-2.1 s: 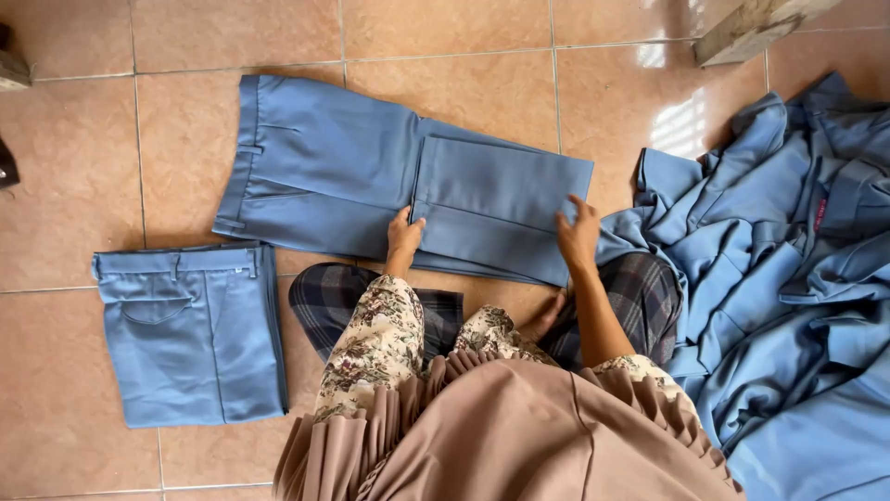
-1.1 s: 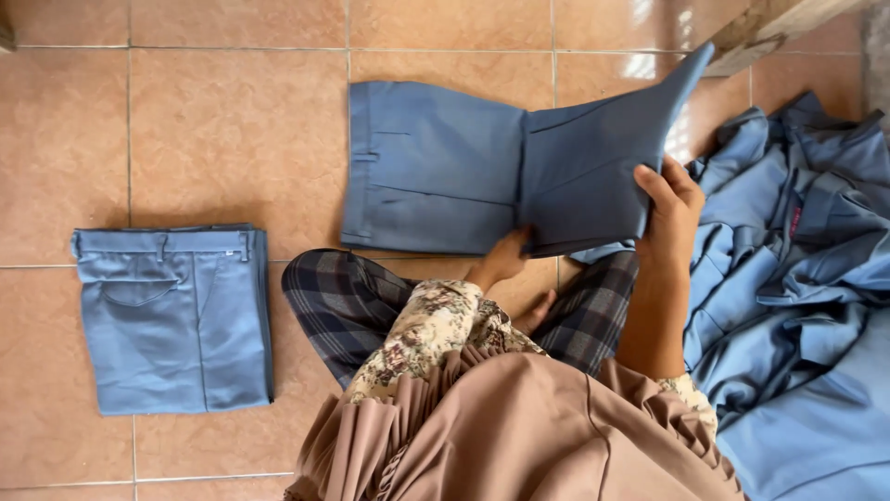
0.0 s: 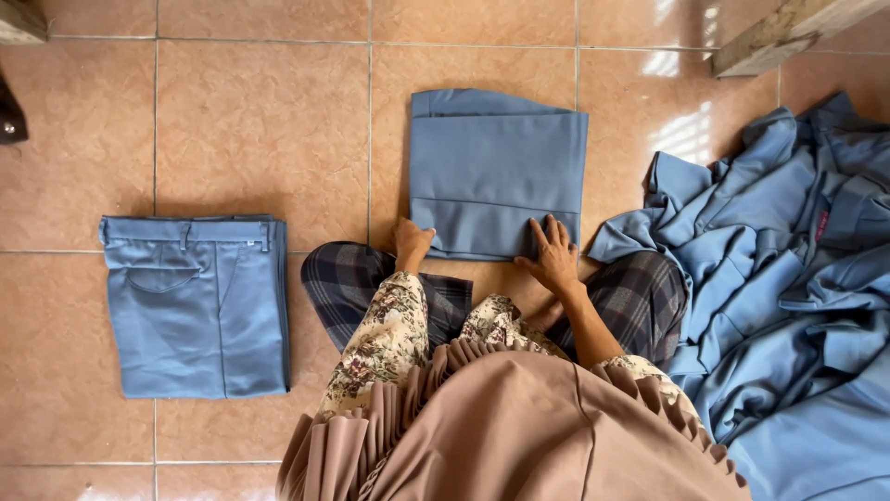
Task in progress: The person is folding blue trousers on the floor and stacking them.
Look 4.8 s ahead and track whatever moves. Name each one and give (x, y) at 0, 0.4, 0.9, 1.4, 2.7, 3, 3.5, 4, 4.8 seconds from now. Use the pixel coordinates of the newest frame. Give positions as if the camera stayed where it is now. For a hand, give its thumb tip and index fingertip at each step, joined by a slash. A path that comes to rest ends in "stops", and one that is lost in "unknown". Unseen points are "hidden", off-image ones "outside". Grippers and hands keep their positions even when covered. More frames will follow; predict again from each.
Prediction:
blue trousers: (496, 177) (478, 185) (425, 141) (505, 170) (154, 244) (218, 261) (217, 266) (188, 277) (188, 277)
left hand: (432, 230)/(402, 220) (434, 228)/(419, 239) (488, 155)/(471, 133) (470, 236)/(454, 257) (155, 331)/(122, 332) (251, 341)/(237, 353) (213, 373)/(200, 380) (191, 281)/(140, 272) (441, 152)/(431, 116)
right hand: (516, 260)/(532, 219) (520, 269)/(520, 220) (470, 236)/(468, 228) (517, 239)/(503, 245) (225, 131)/(246, 112) (268, 196)/(280, 172) (276, 193)/(272, 164) (236, 243)/(203, 219) (478, 155)/(490, 117)

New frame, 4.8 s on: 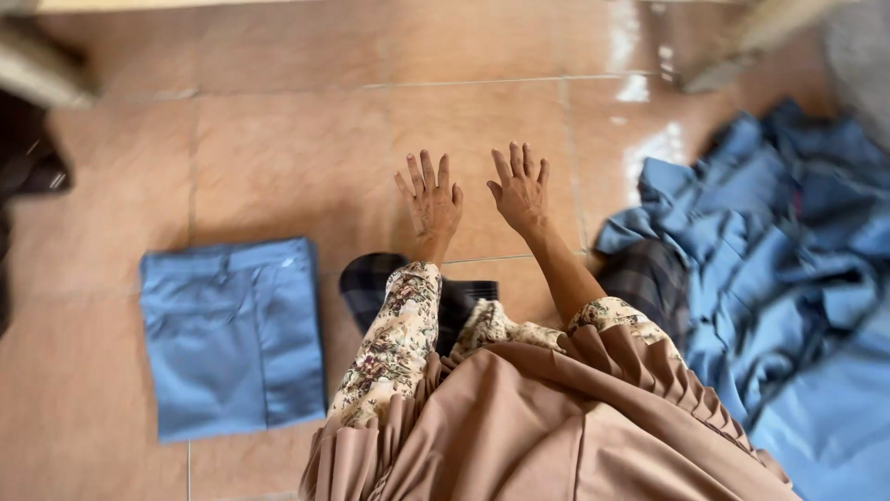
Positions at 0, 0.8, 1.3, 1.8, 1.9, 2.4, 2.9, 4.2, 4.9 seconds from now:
blue trousers: hidden (877, 426) (874, 382) (841, 349) (796, 347) (834, 343) (782, 348) (718, 303) (666, 313)
left hand: (455, 186)/(443, 156) (750, 320)/(794, 307) (750, 323)/(785, 308) (751, 294)/(749, 280) (747, 278)/(723, 270) (698, 247)/(672, 232) (683, 237)/(659, 231) (634, 218)/(616, 209) (509, 203)/(515, 224)
right hand: (489, 185)/(495, 150) (830, 354)/(884, 358) outside (810, 470)/(807, 456) (781, 500)/(780, 486) (861, 382)/(881, 361) (755, 239)/(761, 227) (768, 230)/(772, 203) (550, 268)/(559, 238)

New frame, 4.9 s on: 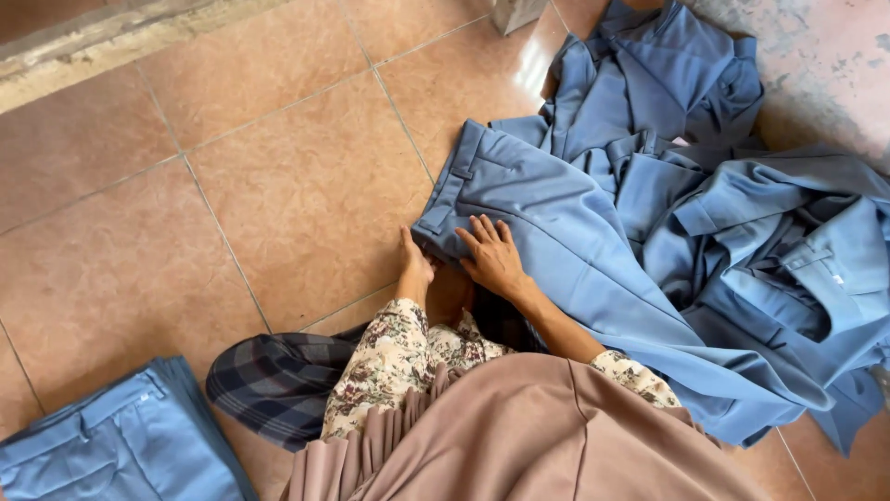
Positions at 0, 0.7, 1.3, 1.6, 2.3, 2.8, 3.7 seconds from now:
blue trousers: (584, 257) (565, 256) (541, 248) (455, 239) (371, 269) (363, 261) (314, 272)
left hand: (400, 216)/(419, 230) (379, 205)/(387, 204) (357, 184)/(327, 199) (242, 231)/(223, 251) (249, 324)/(283, 338) (253, 279)/(274, 267) (332, 328)/(330, 315)
right hand: (463, 263)/(458, 231) (441, 238)/(439, 224) (445, 262)/(424, 237) (434, 296)/(413, 268) (417, 301)/(398, 290) (428, 308)/(403, 290) (455, 232)/(482, 219)

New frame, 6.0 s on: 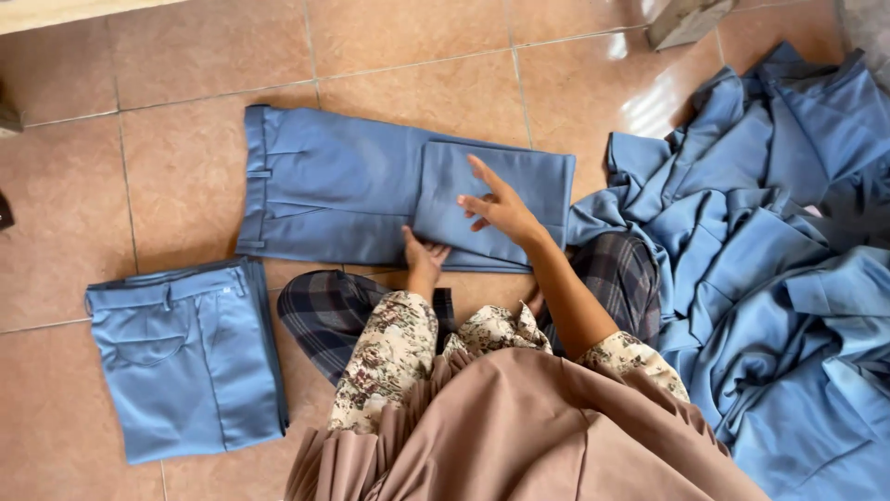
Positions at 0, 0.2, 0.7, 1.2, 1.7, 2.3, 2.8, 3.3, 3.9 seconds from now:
blue trousers: (406, 191) (404, 193) (398, 193) (503, 196) (463, 208) (458, 220) (379, 232) (456, 200) (446, 209)
left hand: (409, 221)/(425, 227) (416, 223)/(411, 226) (414, 255)/(412, 234) (517, 254)/(522, 244) (404, 237)/(390, 239) (416, 264)/(386, 261) (356, 250)/(352, 245) (457, 243)/(458, 264) (429, 260)/(413, 257)
right hand: (462, 199)/(476, 155) (516, 202)/(527, 182) (544, 221)/(558, 212) (574, 169)/(588, 133) (468, 225)/(475, 203) (488, 296)/(493, 247) (448, 293)/(431, 264) (475, 265)/(464, 272) (498, 246)/(490, 250)

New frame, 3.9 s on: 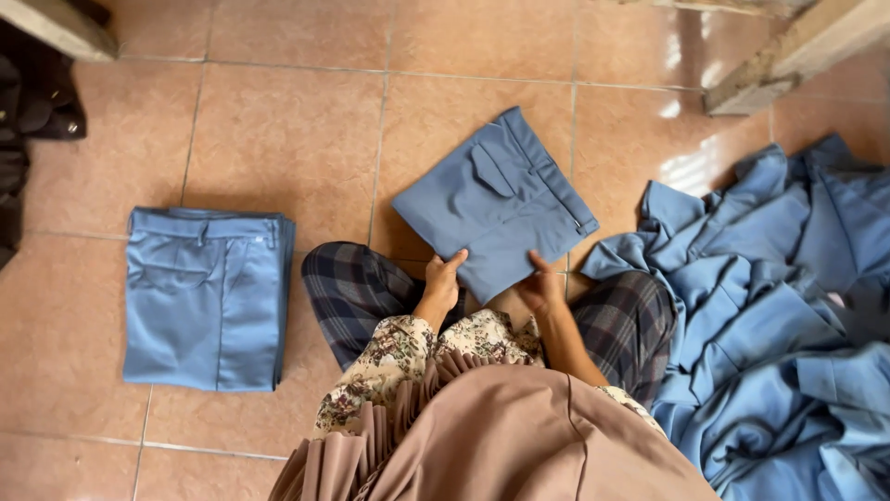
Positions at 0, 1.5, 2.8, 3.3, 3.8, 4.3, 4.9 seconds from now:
blue trousers: (496, 205) (134, 348) (345, 214) stops
blue trousers: hidden hidden hidden (868, 468) (868, 468) outside (855, 409)
left hand: (466, 251)/(449, 245) (253, 372)/(231, 376) (356, 177)/(336, 156) (554, 191)/(557, 161) (697, 309)/(717, 287) (723, 346)/(734, 333) (629, 294)/(628, 268)
right hand: (536, 252)/(526, 255) (307, 245)/(322, 220) (394, 180)/(388, 144) (598, 197)/(629, 167) (780, 361)/(834, 357) (831, 429)/outside (706, 292)/(697, 280)

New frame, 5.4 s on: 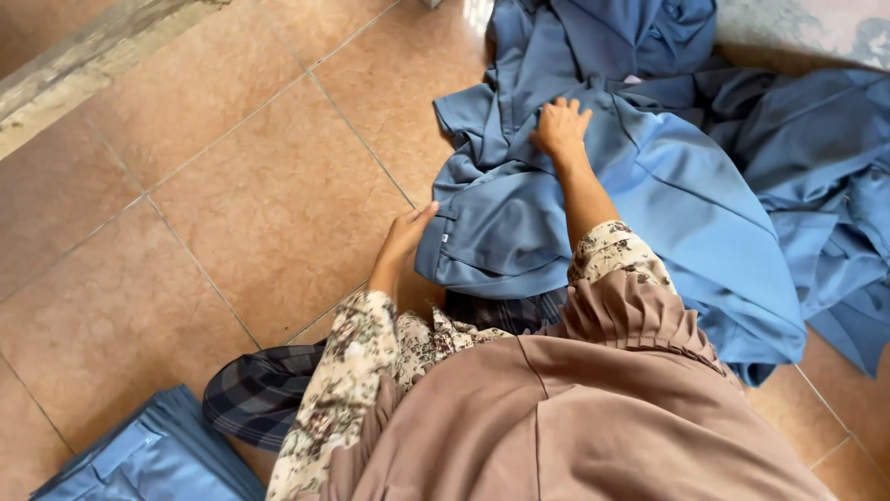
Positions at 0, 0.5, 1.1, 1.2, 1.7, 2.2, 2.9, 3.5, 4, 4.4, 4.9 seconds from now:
blue trousers: (640, 223) (591, 207) (573, 245) (579, 239) (577, 227) (511, 212) (416, 160) (353, 236) (310, 268) (305, 268) (255, 289)
left hand: (434, 210)/(434, 216) (427, 229)/(422, 186) (412, 259)/(405, 198) (414, 260)/(412, 204) (400, 152)/(375, 141) (304, 101)/(284, 96) (109, 137)/(91, 125) (121, 388)/(118, 393) (200, 357)/(237, 355) (297, 276)/(311, 285) (170, 321)/(195, 319)
right hand: (534, 130)/(549, 116) (577, 63)/(592, 69) (481, 220)/(459, 234) (485, 222)/(463, 238) (546, 234)/(532, 222) (524, 265)/(536, 250) (474, 124)/(478, 121) (392, 269)/(395, 270) (356, 285)/(359, 284) (355, 289)/(358, 285) (400, 282)/(404, 264)

